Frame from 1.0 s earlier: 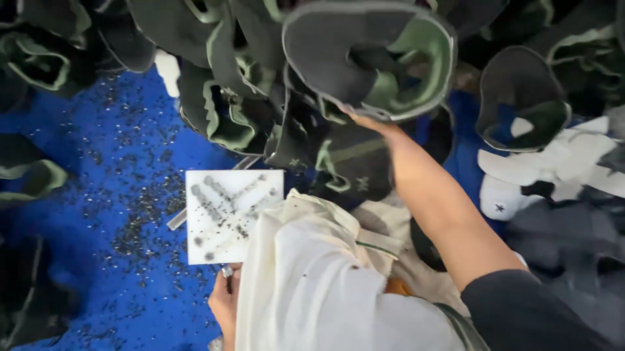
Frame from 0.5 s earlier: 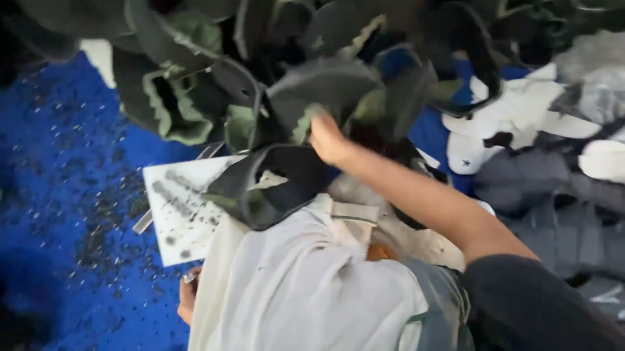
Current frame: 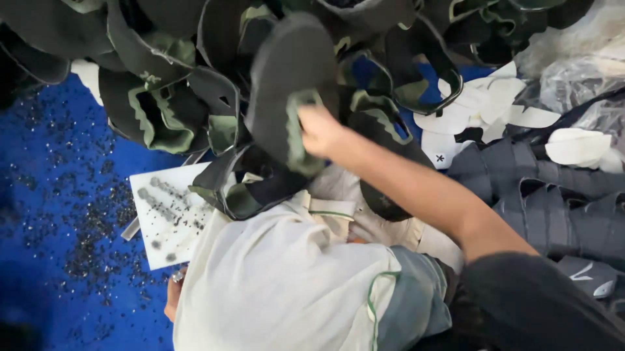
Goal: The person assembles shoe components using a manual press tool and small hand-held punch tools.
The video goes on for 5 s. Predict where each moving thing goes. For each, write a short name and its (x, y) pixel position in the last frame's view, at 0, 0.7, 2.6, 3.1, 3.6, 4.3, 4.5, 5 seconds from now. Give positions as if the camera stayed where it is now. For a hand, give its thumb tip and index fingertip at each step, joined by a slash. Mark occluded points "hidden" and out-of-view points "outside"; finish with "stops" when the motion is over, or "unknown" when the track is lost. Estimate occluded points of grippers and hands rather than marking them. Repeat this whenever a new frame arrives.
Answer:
small metal punch tool: (179, 276) (180, 270) (181, 290) (183, 285) (185, 282) (188, 274) (150, 233) (209, 176)
black shoe upper with green lining: (291, 90) (252, 135) stops
black shoe upper with green lining: (249, 185) (249, 185) (249, 185) (249, 185) (249, 185) (249, 185) (249, 185) (266, 198)
black shoe upper with green lining: (389, 161) (387, 139) (347, 167) (231, 95) (61, 40) hidden hidden hidden
left hand: (190, 278)/(189, 272) (192, 275)/(186, 268) (193, 297)/(190, 292) unknown
right hand: (291, 112)/(285, 110) (381, 107)/(378, 86) (367, 160)/(352, 138) (300, 69)/(306, 20) (173, 30)/outside (188, 285)/(185, 292) (149, 244)/(150, 252) (204, 193)/(197, 182)

